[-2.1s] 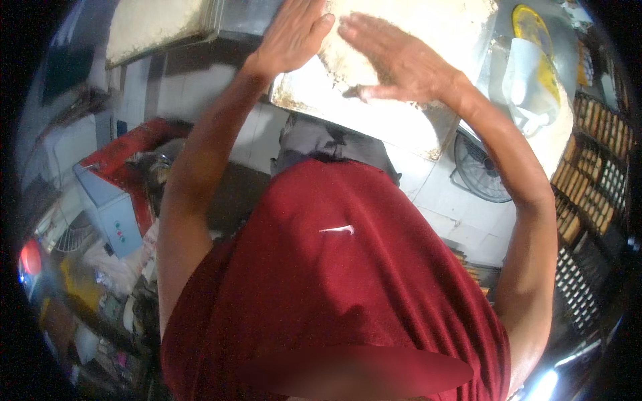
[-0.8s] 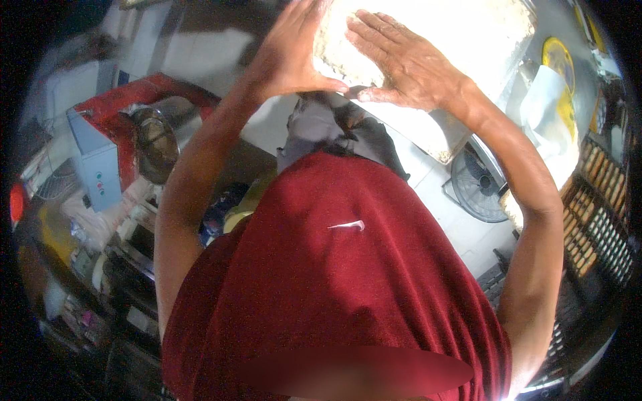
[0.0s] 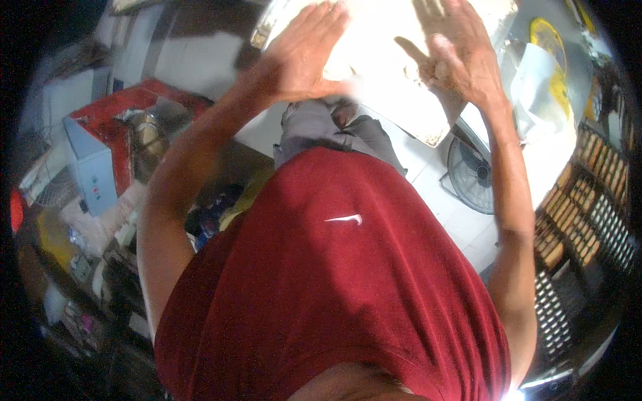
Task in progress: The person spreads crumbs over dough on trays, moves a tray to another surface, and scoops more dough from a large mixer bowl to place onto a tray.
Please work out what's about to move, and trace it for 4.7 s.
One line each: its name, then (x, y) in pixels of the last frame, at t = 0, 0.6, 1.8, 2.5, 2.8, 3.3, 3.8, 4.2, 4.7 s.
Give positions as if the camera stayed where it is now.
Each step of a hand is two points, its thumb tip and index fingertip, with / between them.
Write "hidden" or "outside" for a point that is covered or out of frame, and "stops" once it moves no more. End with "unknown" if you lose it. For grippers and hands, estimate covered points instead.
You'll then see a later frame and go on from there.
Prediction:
left hand: (355, 71)/(345, 5) (414, 54)/outside (424, 54)/(459, 48) (458, 38)/(484, 29) (478, 36)/(500, 26) (482, 40)/(501, 35) (499, 36)/(516, 27) (487, 11)/outside (478, 5)/outside
right hand: (424, 42)/(437, 3) (501, 63)/(533, 69) (478, 62)/(491, 83) (498, 65)/(508, 87) (521, 55)/(532, 69) (514, 44)/(522, 41) (504, 84)/(509, 79) (523, 25)/(537, 29) outside

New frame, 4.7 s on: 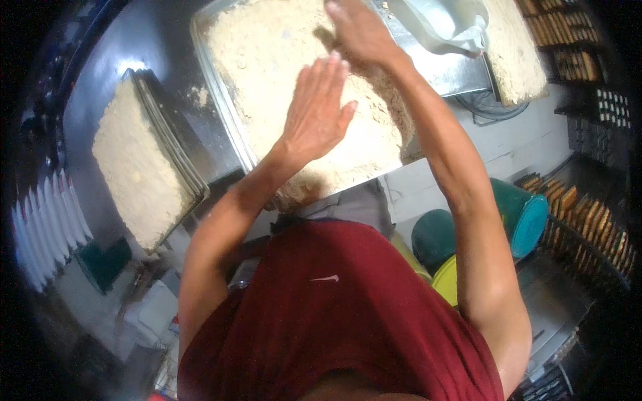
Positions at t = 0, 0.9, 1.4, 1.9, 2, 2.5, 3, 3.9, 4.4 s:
left hand: (353, 96)/(342, 59) (264, 67)/(242, 43) (256, 72)/(244, 47) (329, 148)/(314, 108) (344, 163)/(329, 123) (392, 179)/(379, 142) (395, 189)/(385, 152) (356, 192)/(323, 157) (330, 178)/(300, 152)
right hand: (331, 14)/outside (284, 85)/(288, 42) (267, 128)/(256, 85) (344, 157)/(346, 110) (367, 172)/(369, 126) (412, 208)/(412, 170) (422, 225)/(425, 189) (408, 224)/(418, 186) (351, 180)/(365, 129)

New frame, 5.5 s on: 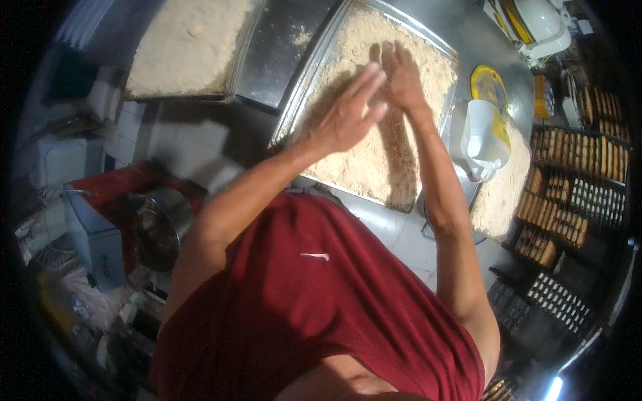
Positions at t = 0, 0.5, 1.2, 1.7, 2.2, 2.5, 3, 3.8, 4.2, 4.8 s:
metal tray of crumb-covered dough: (376, 108) (376, 108) (374, 98) (369, 111) (394, 154) (372, 194) (213, 284) (229, 349) (266, 370) outside
left hand: (382, 104)/(380, 73) (385, 36)/(384, 43) (283, 121)/(281, 106) (255, 119)/(258, 109) (292, 233)/(297, 238) (280, 303)/(286, 299) (228, 377)/(230, 371) (284, 400)/(286, 394) (328, 400)/(327, 394) outside
right hand: (365, 68)/(384, 42) (435, 95)/(440, 74) (425, 176)/(419, 177) (429, 178)/(414, 180) (447, 246)/(441, 237) (429, 289)/(424, 271) (262, 337)/(267, 325) (232, 371)/(235, 362) (254, 388)/(250, 378) outside

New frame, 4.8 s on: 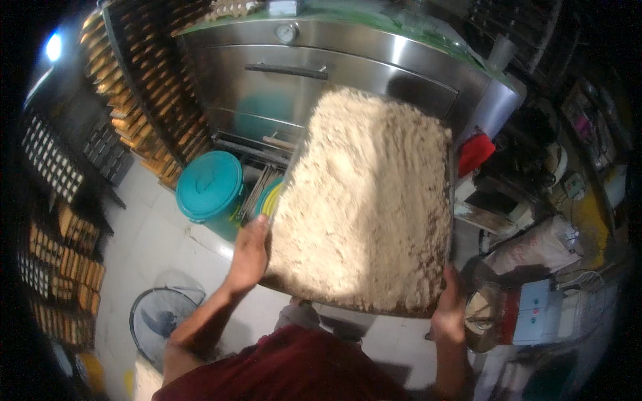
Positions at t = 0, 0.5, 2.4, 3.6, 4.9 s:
metal tray of crumb-covered dough: (363, 200) (283, 44) hidden hidden hidden
left hand: (261, 215)/(276, 225) (222, 45)/(232, 57) (397, 196)/(397, 196) (450, 366)/(449, 363) (445, 336)/(442, 331)
right hand: (450, 277)/(442, 265) (363, 52)/(358, 59) (381, 356)/(377, 355) outside outside

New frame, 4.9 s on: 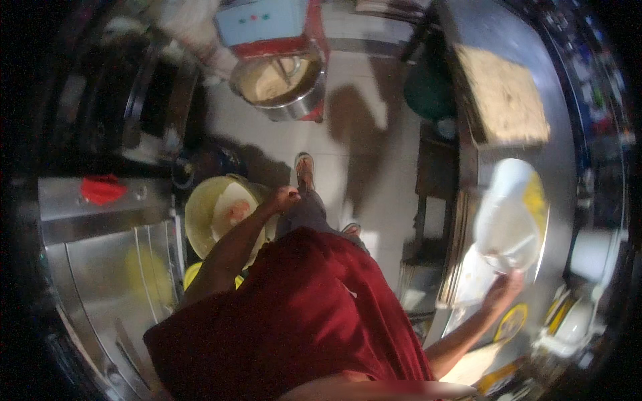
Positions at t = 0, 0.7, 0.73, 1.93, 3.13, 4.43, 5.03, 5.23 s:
white plastic jug scoop with yellow label: (510, 216) (278, 39) (279, 38) outside (281, 61) (270, 64) stops
left hand: (299, 197)/(295, 194) (220, 99)/(221, 101) (221, 96)/(222, 98) (247, 61)/(245, 64) (240, 71)/(238, 74) (246, 80)/(240, 83) (236, 72)/(235, 75) (232, 74)/(235, 76)
right hand: (512, 271)/(512, 264) (279, 39)/(284, 51) (280, 38)/(286, 49) outside (273, 61)/(278, 60) (261, 69)/(269, 66) stops

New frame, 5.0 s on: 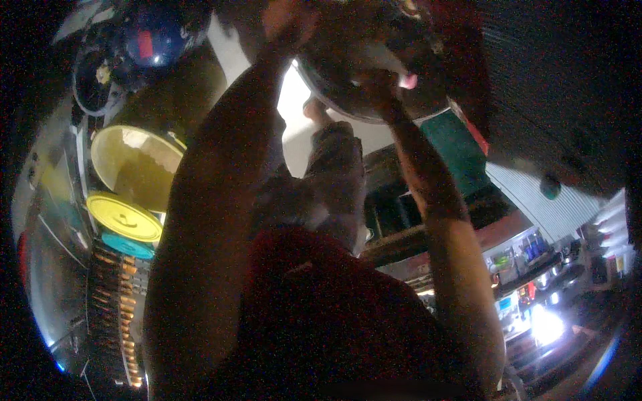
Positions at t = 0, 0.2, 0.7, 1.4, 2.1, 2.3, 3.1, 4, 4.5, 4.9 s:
white plastic jug scoop with yellow label: (376, 62) (383, 57) (386, 70) (371, 68) (346, 54) (327, 12) outside (328, 6) outside outside
steel mixer bowl: (371, 50) (371, 50) (371, 50) (364, 43) (363, 45) (360, 37) stops
left hand: outside outside outside outside (295, 47)/(282, 49) (299, 38)/(288, 37) (303, 39)/(293, 33) (298, 36)/(284, 36) (298, 36)/(285, 32) (303, 34)/(295, 34)
right hand: (363, 75)/(373, 77) (356, 68)/(368, 70) (360, 78)/(375, 79) (365, 104)/(374, 108) (328, 57)/(336, 60) (311, 3)/(317, 8) (353, 6)/(354, 11) (331, 17)/(331, 19) outside (356, 20)/(358, 18)

